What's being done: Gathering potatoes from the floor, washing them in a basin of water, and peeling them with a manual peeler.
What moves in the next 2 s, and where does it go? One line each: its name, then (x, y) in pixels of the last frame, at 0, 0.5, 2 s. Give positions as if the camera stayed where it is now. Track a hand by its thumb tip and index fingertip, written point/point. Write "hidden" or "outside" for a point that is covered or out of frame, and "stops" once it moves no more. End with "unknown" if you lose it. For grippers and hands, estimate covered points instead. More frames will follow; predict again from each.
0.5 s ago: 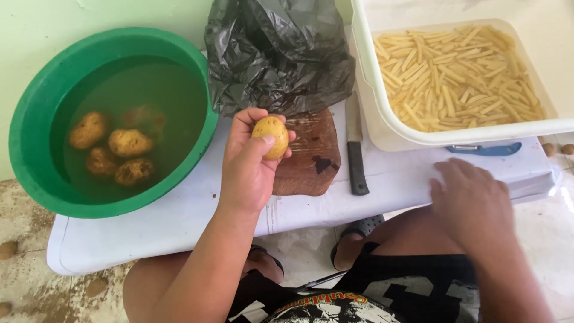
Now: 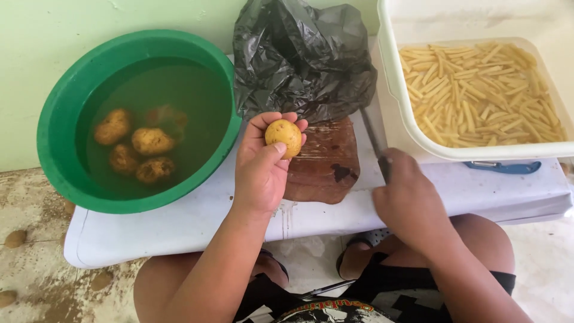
small yellow potato: (283, 139) (298, 147) (297, 156)
kitchen knife with black handle: (378, 149) (373, 144) (315, 183)
left hand: (283, 145)/(277, 119) (288, 146)/(294, 121) (273, 143)/(282, 137)
right hand: (387, 188)/(389, 154) (375, 191)/(374, 160) (326, 196)/(316, 160)

